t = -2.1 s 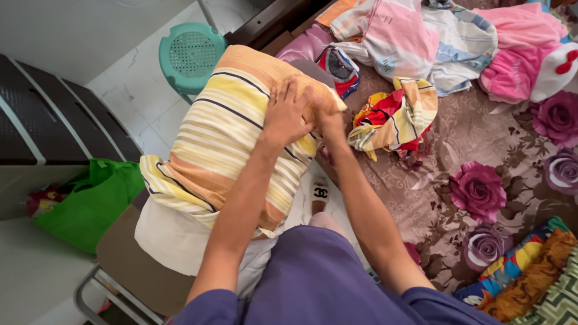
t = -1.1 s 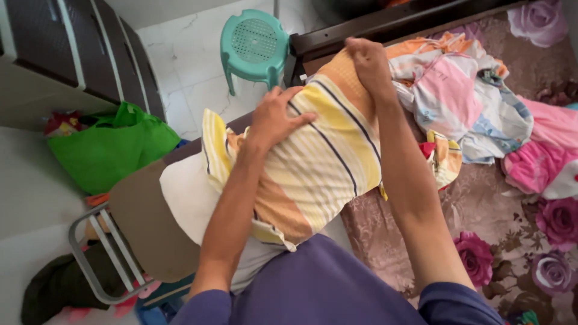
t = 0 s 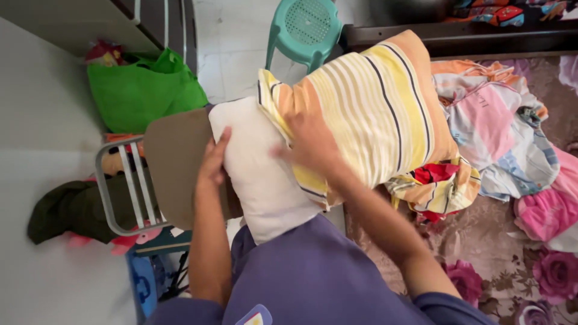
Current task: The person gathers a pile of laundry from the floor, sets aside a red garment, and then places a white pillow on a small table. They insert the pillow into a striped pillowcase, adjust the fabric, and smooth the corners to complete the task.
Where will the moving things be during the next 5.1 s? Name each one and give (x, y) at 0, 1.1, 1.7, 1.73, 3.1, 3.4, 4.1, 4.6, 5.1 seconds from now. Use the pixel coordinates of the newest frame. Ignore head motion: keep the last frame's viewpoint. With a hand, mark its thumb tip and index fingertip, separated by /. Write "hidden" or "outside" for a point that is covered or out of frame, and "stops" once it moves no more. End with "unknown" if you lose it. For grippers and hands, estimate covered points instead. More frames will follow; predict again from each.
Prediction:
white pillow: (257, 172) (237, 129) (277, 159) (278, 158) (345, 144) (334, 175) (331, 208) (305, 211) (311, 197)
yellow and orange striped pillowcase: (361, 117) (357, 127) (370, 122) (370, 123) (340, 77) (347, 96) (343, 111) (349, 127) (365, 119)
left hand: (229, 131)/(224, 126) (296, 166)/(294, 143) (259, 163)/(254, 154) (259, 164)/(253, 153) (297, 177)/(298, 178) (297, 222)/(298, 206) (347, 178)/(338, 148) (341, 179)/(341, 144) (343, 200)/(362, 163)
right hand: (297, 134)/(302, 119) (273, 202)/(283, 174) (346, 187)/(344, 188) (349, 187)/(347, 189) (375, 207)/(377, 185) (389, 179)/(411, 167) (368, 185)/(369, 181) (354, 217)/(355, 216) (365, 202)/(371, 206)

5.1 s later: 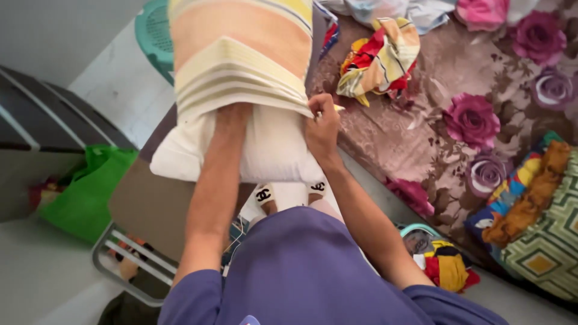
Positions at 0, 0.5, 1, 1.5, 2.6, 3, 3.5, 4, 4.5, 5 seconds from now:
white pillow: (266, 144) (232, 118) (207, 105) (275, 97) (223, 123) (221, 121) (232, 121) (248, 118) (254, 117) (243, 108)
yellow and orange striped pillowcase: (244, 45) (255, 31) (249, 27) (249, 21) (248, 46) (250, 45) (252, 45) (246, 45) (257, 46) (245, 38)
left hand: (296, 125)/(283, 84) (289, 126)/(293, 107) (250, 92)/(249, 68) (266, 82)/(270, 60) (274, 121)/(274, 112) (272, 120)/(271, 115) (289, 116)/(293, 105) (246, 139)/(238, 132) (223, 144)/(206, 135) (196, 140)/(205, 131)
right hand: (304, 108)/(310, 106) (294, 85)/(292, 85) (282, 84)/(291, 82) (284, 139)/(289, 99) (320, 111)/(320, 101) (319, 113)/(320, 100) (320, 123)/(321, 109) (311, 148)/(307, 136) (235, 178)/(225, 162) (213, 161)/(199, 154)

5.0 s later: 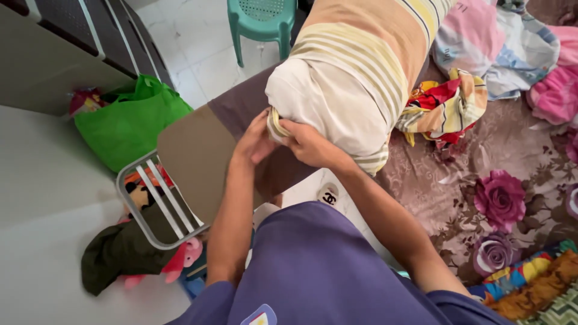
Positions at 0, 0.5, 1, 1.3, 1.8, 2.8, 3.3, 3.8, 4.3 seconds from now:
white pillow: (330, 104) (304, 92) (330, 110) (321, 100) (312, 117) (250, 142) (248, 118) (299, 115) (306, 131)
yellow and orange striped pillowcase: (366, 41) (356, 43) (360, 52) (356, 47) (355, 42) (331, 84) (332, 81) (376, 27) (341, 55)
left hand: (269, 115)/(278, 109) (257, 110)/(253, 105) (269, 103)/(271, 99) (270, 82)/(270, 73) (252, 105)/(248, 106) (210, 47)/(209, 43) (206, 56)/(202, 52) (269, 101)/(272, 102) (279, 98)/(270, 80)
right hand: (283, 141)/(273, 130) (278, 118)/(274, 103) (286, 129)/(290, 126) (289, 126)/(281, 115) (372, 51)/(414, 34) (234, 117)/(227, 86) (254, 104)/(278, 76) (317, 77)/(328, 59) (303, 105)/(330, 73)

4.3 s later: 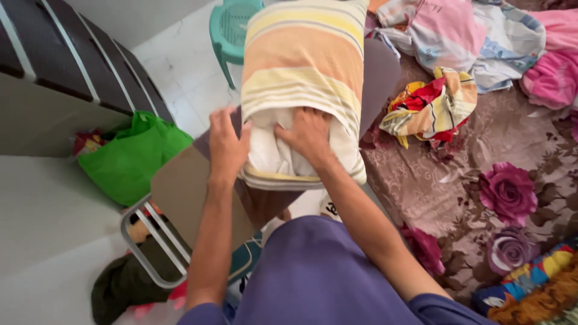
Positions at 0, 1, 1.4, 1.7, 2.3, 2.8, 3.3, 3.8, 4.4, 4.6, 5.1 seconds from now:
white pillow: (282, 152) (304, 161) (301, 148) (311, 166) (299, 160) (312, 142) (247, 136) (236, 111) stops
yellow and orange striped pillowcase: (304, 77) (310, 71) (312, 62) (316, 75) (314, 73) (310, 64) (321, 100) (316, 103) (318, 95) stops
left hand: (250, 125)/(238, 110) (301, 125)/(310, 109) (296, 94)/(300, 75) (309, 113)/(313, 102) (281, 104)/(281, 90) (265, 114)/(264, 87) (248, 86)/(253, 76) (232, 161)/(218, 154) (252, 160)/(235, 161) (257, 180)/(251, 183) (263, 168)/(259, 170)
right hand: (275, 128)/(297, 95) (294, 98)/(303, 75) (280, 73)/(285, 53) (289, 77)/(292, 59) (280, 96)/(276, 83) (349, 112)/(371, 94) (286, 168)/(292, 168) (246, 166)/(226, 147) (261, 160)/(237, 153) (276, 162)/(254, 164) (278, 162)/(261, 162)

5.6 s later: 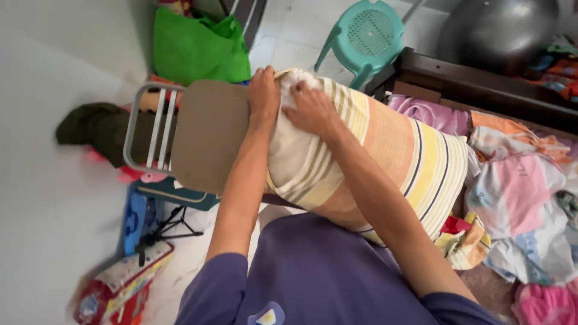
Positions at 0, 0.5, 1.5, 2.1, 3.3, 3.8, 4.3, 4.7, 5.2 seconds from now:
white pillow: (291, 140) (290, 149) (288, 160) (298, 115) (299, 123) (322, 109) (309, 133) (297, 132) (301, 121)
yellow and orange striped pillowcase: (370, 158) (366, 157) (365, 152) (354, 152) (350, 159) (356, 158) (360, 169) (357, 158) (349, 154)
left hand: (277, 80)/(273, 76) (294, 76)/(295, 73) (306, 87)/(307, 75) (258, 137)/(252, 142) (268, 151)/(263, 151) (319, 93)/(319, 89) (325, 70)/(328, 65) (291, 97)/(288, 86) (272, 180)/(267, 181)
right hand: (284, 111)/(292, 92) (283, 108)/(288, 82) (280, 137)/(280, 109) (276, 170)/(264, 135) (333, 74)/(336, 66) (334, 83)/(333, 76) (331, 91)/(333, 80) (308, 127)/(302, 118) (289, 177)/(287, 177)

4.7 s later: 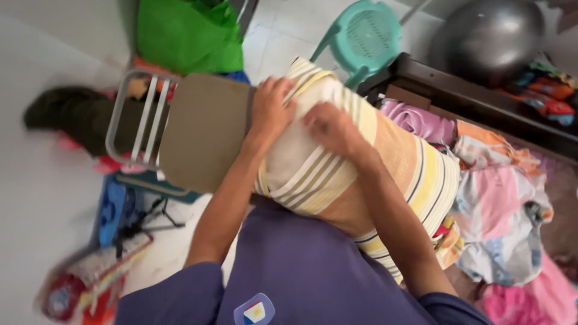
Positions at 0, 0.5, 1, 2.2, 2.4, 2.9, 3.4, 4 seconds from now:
white pillow: (298, 135) (304, 125) (298, 133) (292, 141) (303, 133) (304, 136) (314, 126) (317, 121)
left hand: (294, 99)/(292, 87) (269, 183)/(263, 184) (259, 191)/(257, 191) (275, 206)/(270, 209) (279, 200)/(271, 200) (278, 200)/(274, 205) (287, 206)/(281, 209) (292, 173)/(287, 176)
right hand: (311, 132)/(305, 122) (287, 182)/(285, 182) (270, 198)/(270, 193) (307, 151)/(305, 145) (283, 190)/(280, 182) (279, 191)/(283, 189) (298, 157)/(302, 154) (301, 158)/(302, 155)

